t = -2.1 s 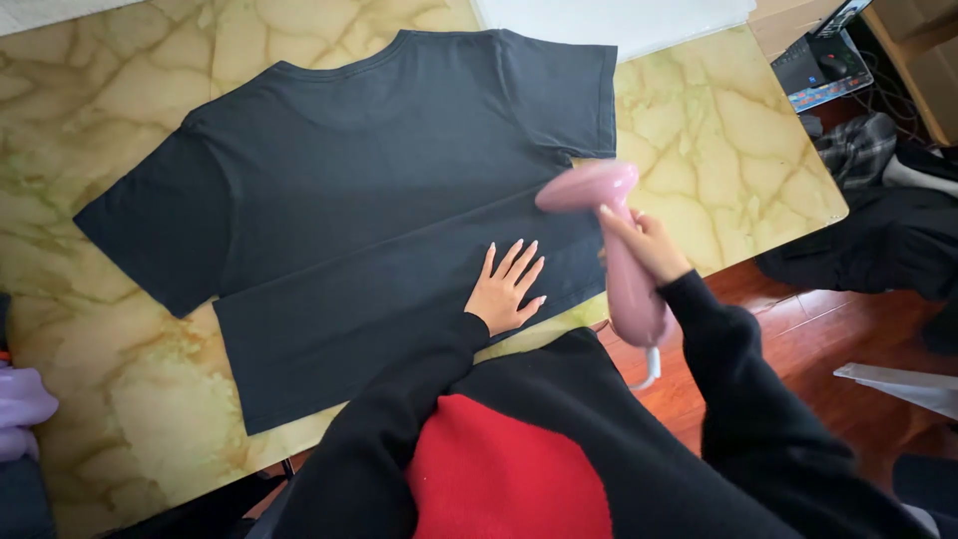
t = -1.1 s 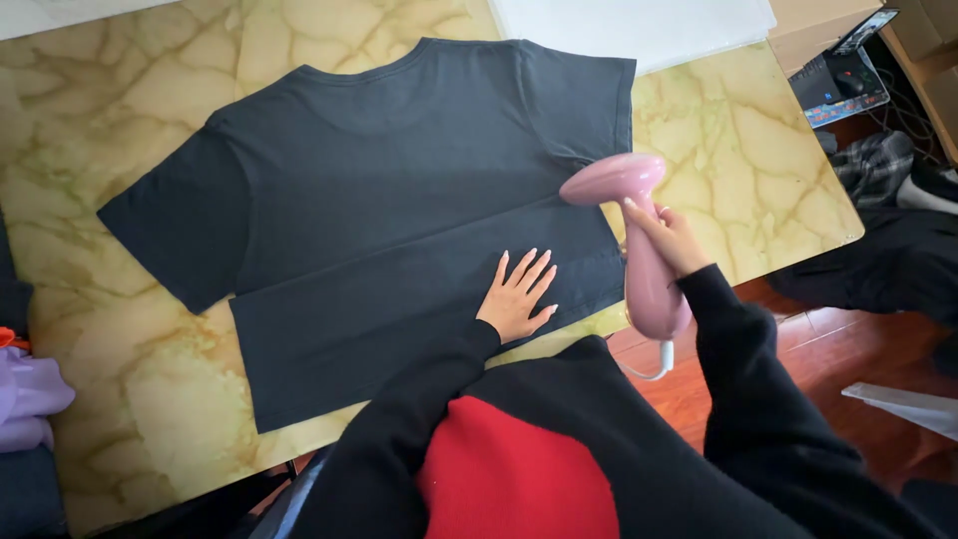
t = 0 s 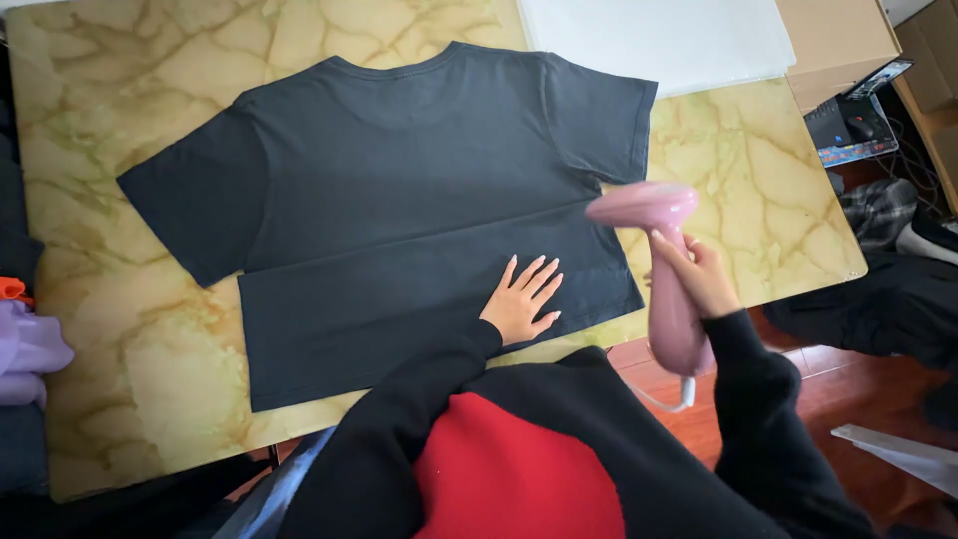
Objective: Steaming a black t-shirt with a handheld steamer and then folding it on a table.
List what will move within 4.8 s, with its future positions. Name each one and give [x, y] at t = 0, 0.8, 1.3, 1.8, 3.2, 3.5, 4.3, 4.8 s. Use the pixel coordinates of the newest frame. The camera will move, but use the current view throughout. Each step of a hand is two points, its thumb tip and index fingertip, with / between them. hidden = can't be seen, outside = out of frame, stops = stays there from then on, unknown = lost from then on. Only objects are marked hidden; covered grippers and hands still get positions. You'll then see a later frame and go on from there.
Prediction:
pink handheld steamer: [669, 269] [644, 253] [626, 267] [632, 289] [523, 262] [552, 298] [560, 296] [547, 307]
left hand: [558, 312]/[563, 276] [557, 312]/[562, 276] [537, 206]/[535, 195] [527, 221]/[528, 217] [378, 245]/[356, 221] [375, 244]/[354, 222] [376, 245]/[355, 224] [437, 254]/[435, 232]
right hand: [635, 239]/[654, 242] [602, 224]/[624, 229] [601, 239]/[613, 244] [608, 263]/[616, 265] [486, 250]/[496, 242] [521, 292]/[526, 277] [534, 292]/[538, 276] [518, 309]/[520, 289]

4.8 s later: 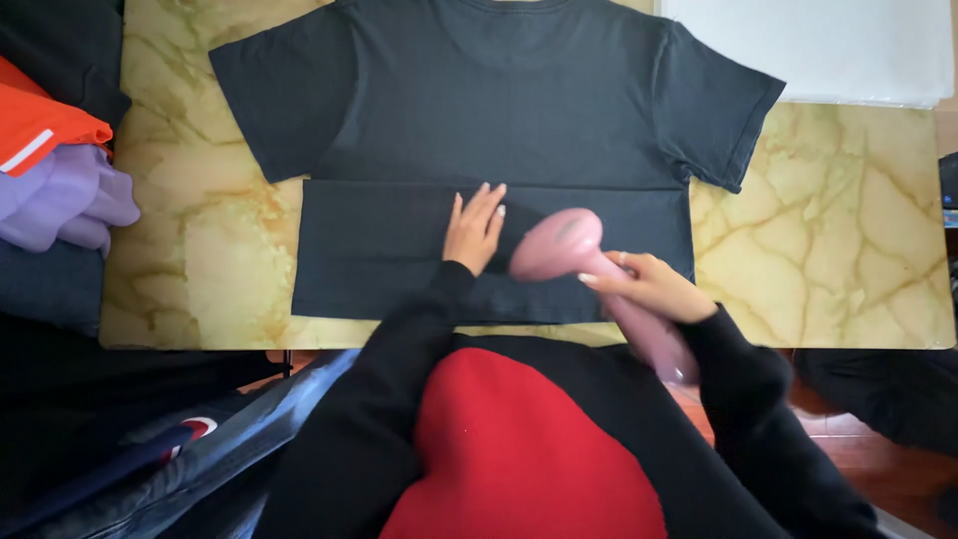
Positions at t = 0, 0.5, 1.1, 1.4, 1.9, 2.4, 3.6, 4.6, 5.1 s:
pink handheld steamer: [611, 290] [658, 308] [605, 272] [667, 285] [749, 306] [692, 298] [717, 262] [747, 294] [812, 316]
left hand: [501, 211]/[504, 188] [510, 229]/[509, 199] [501, 227]/[505, 202] [503, 229]/[506, 203] [545, 281]/[553, 247] stops
right hand: [582, 285]/[584, 266] [636, 322]/[638, 295] [578, 282]/[579, 259] [647, 293]/[650, 270] [717, 304]/[735, 304] [663, 304]/[710, 301] [698, 259]/[690, 241] [732, 301]/[733, 297] [792, 307]/[796, 317]

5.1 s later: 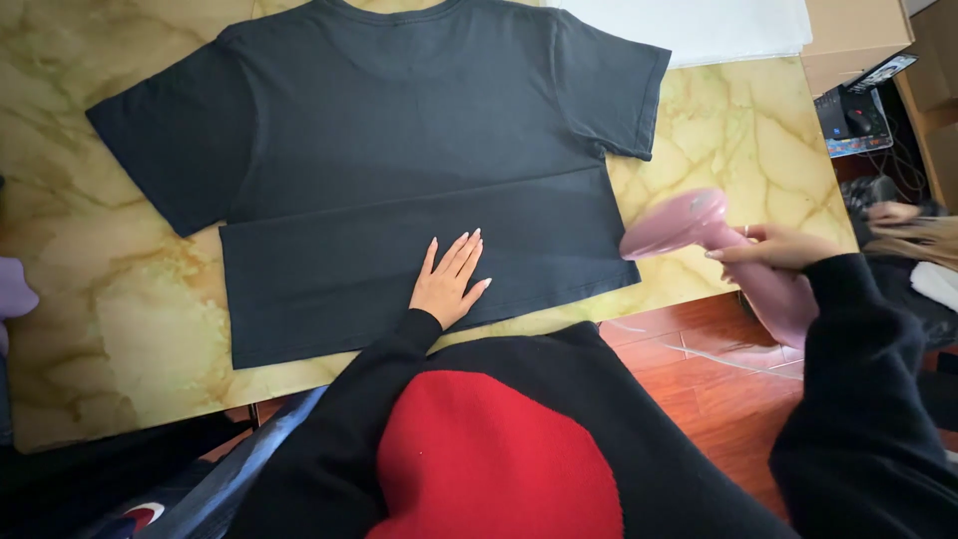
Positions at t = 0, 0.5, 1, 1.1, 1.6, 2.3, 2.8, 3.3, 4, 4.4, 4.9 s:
pink handheld steamer: [730, 258] [733, 250] [612, 238] [604, 239] [578, 257] [385, 271] [433, 258] [452, 254] [397, 273] [490, 263] [285, 277]
left hand: [488, 280]/[481, 242] [501, 258]/[500, 247] [623, 194]/[628, 185] [613, 196]/[619, 193] [575, 226]/[579, 223] [353, 232]/[357, 233] [395, 218]/[407, 215] [425, 209]/[428, 217] [352, 240]/[381, 240] [475, 211]/[477, 230] [226, 235]/[262, 249]
right hand: [711, 253]/[718, 261] [715, 243]/[710, 234] [622, 204]/[617, 213] [614, 215]/[609, 222] [596, 229]/[591, 182] [579, 215]/[584, 181] [579, 215]/[583, 180] [581, 214]/[585, 180] [586, 209]/[587, 175] stops

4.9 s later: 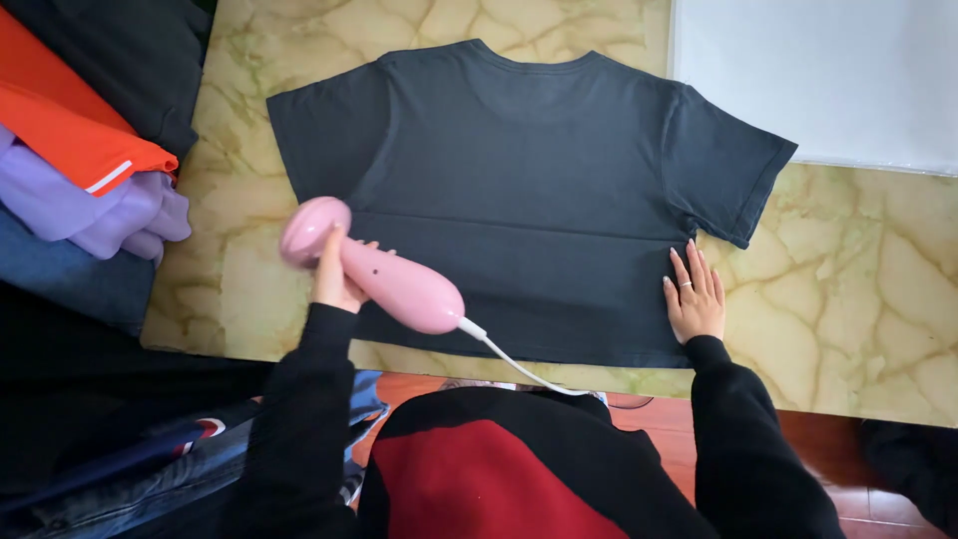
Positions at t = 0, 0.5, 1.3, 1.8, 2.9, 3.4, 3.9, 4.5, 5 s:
pink handheld steamer: [371, 269] [527, 302] [385, 269] [512, 318] [435, 314] [541, 342] [355, 311] [546, 348] [408, 334]
left hand: [339, 223]/[361, 240] [516, 254]/[523, 267] [350, 229]/[372, 236] [495, 278]/[503, 278] [404, 278]/[415, 279] [529, 301]/[531, 307] [323, 274]/[334, 275] [524, 303]/[523, 307] [368, 305]/[386, 306]

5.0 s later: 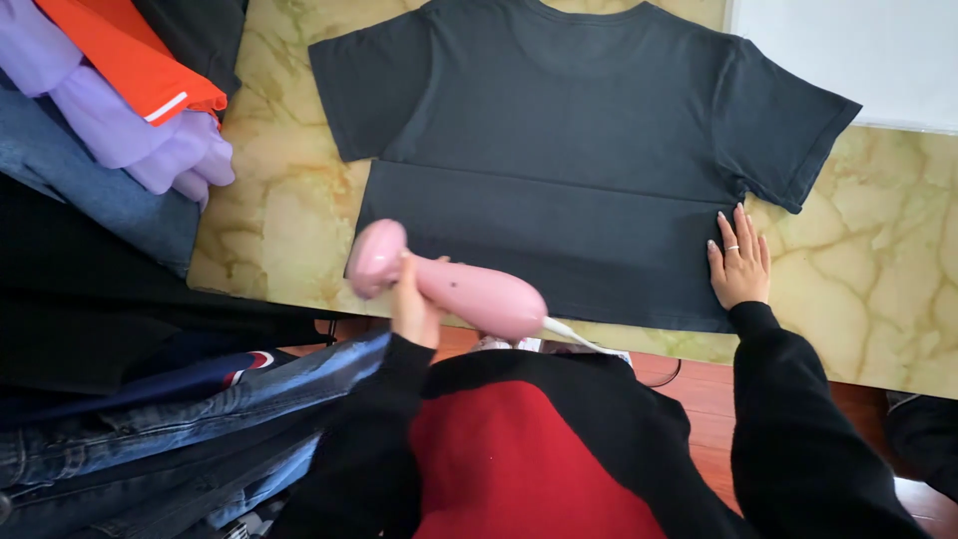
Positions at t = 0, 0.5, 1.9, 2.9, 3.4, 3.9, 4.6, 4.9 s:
pink handheld steamer: [446, 284] [490, 284] [475, 270] [550, 296] [674, 333] [668, 322] [785, 370] [799, 357]
left hand: [409, 252]/[424, 258] [458, 245]/[455, 254] [444, 225]/[436, 237] [423, 233]/[407, 210] [431, 239]/[408, 214] [449, 235]/[428, 210] [520, 267]/[513, 233] [562, 269]/[560, 237]
right hand: [710, 246]/[720, 216] [709, 245]/[719, 215] [667, 225]/[664, 197] [545, 330]/[542, 294] [671, 370]/[682, 336] [656, 354]/[652, 307] [752, 399]/[772, 359] [760, 373]/[768, 318]

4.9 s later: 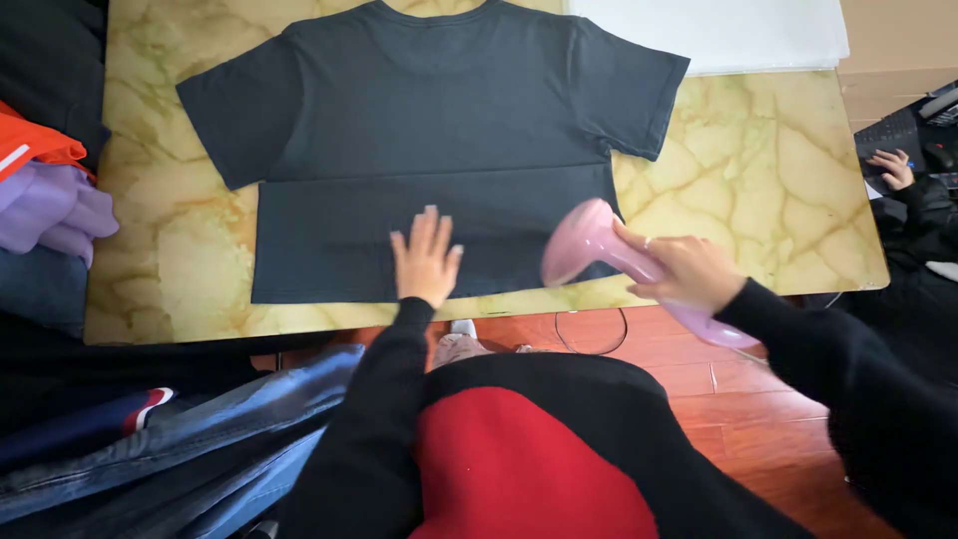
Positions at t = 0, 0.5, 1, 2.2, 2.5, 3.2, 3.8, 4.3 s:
pink handheld steamer: [642, 269] [677, 281] [690, 269] [768, 166] [759, 168] stops
left hand: [459, 247]/[449, 218] [519, 271]/[524, 239] [560, 253]/[563, 224] [403, 213]/[406, 230] [401, 218]/[398, 229] [400, 215]/[400, 222] [389, 215]/[390, 202] [294, 247]/[272, 230]
right hand: [627, 295]/[629, 247] [652, 302]/[665, 254] [658, 289]/[682, 250] [759, 173]/[766, 165] [755, 177]/[759, 168] [602, 192]/[611, 168] [495, 223]/[497, 190] [602, 225]/[622, 200]

